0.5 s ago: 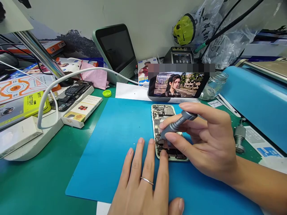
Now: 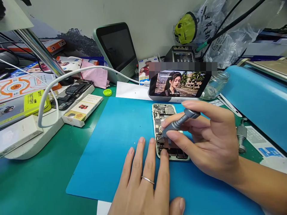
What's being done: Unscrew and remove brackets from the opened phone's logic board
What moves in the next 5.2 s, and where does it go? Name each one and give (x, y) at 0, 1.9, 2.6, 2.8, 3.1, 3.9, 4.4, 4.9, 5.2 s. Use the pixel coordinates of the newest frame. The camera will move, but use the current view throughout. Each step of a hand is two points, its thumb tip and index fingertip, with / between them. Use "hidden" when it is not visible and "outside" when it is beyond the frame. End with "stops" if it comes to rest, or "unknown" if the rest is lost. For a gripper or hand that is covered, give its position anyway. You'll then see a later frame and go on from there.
grey precision screwdriver: (178, 124) (179, 122) (174, 120) (174, 121) (175, 121) (175, 123) (177, 130) (181, 130) (187, 134)
left hand: (183, 193)/(167, 151) (184, 183)/(168, 151) (183, 184)/(168, 152) (183, 184)/(168, 152) (185, 186)/(168, 151) (184, 184)/(168, 151) (185, 187)/(168, 150) (184, 187)/(167, 150) (183, 186)/(167, 150)
right hand: (168, 131)/(182, 104) (172, 128)/(182, 103) (167, 123)/(176, 100) (167, 123)/(176, 101) (167, 125)/(176, 102) (168, 128)/(175, 106) (168, 136)/(174, 112) (171, 135)/(182, 109) (173, 138)/(191, 113)

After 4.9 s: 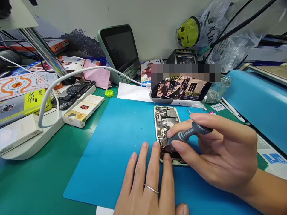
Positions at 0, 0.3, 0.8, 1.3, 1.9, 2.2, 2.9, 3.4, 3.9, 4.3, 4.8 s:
grey precision screwdriver: (186, 134) (193, 139) (194, 138) (194, 137) (187, 138) (187, 138) (187, 136) stops
left hand: (187, 193)/(169, 153) (186, 193)/(169, 154) (186, 194)/(169, 153) (186, 190)/(168, 153) (187, 192)/(169, 153) (186, 194)/(170, 154) (187, 195)/(174, 160) (184, 197)/(175, 167) (184, 194)/(173, 163) (187, 197)/(173, 162) (130, 174)/(128, 146)
right hand: (174, 138)/(189, 112) (177, 142)/(199, 117) unknown

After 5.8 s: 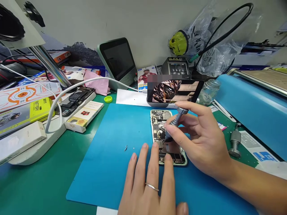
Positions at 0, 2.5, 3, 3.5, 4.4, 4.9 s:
grey precision screwdriver: (175, 122) hidden (187, 154) (186, 156) (184, 156) (190, 143)
wide metal cover bracket: (159, 144) (117, 135) (115, 137) stops
left hand: (171, 186)/(170, 156) (129, 174)/(120, 137) (126, 173)/(119, 139) (134, 176)/(130, 148) (130, 176)/(134, 148) unknown

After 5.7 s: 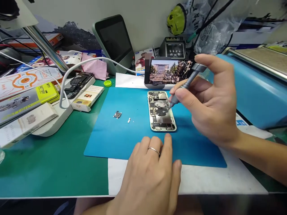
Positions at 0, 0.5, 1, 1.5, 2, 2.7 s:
grey precision screwdriver: (186, 85) (195, 96) (182, 103) (181, 111) (180, 112) (175, 114)
left hand: (174, 159)/(171, 134) (178, 157)/(170, 131) (187, 156)/(170, 128) (183, 154)/(169, 129) (183, 154)/(170, 129) (185, 156)/(170, 129)
right hand: (173, 93)/(185, 65) (181, 102)/(193, 77) (186, 99)/(173, 102) (185, 111)/(177, 115) (185, 106)/(178, 113) (182, 106)/(175, 114)

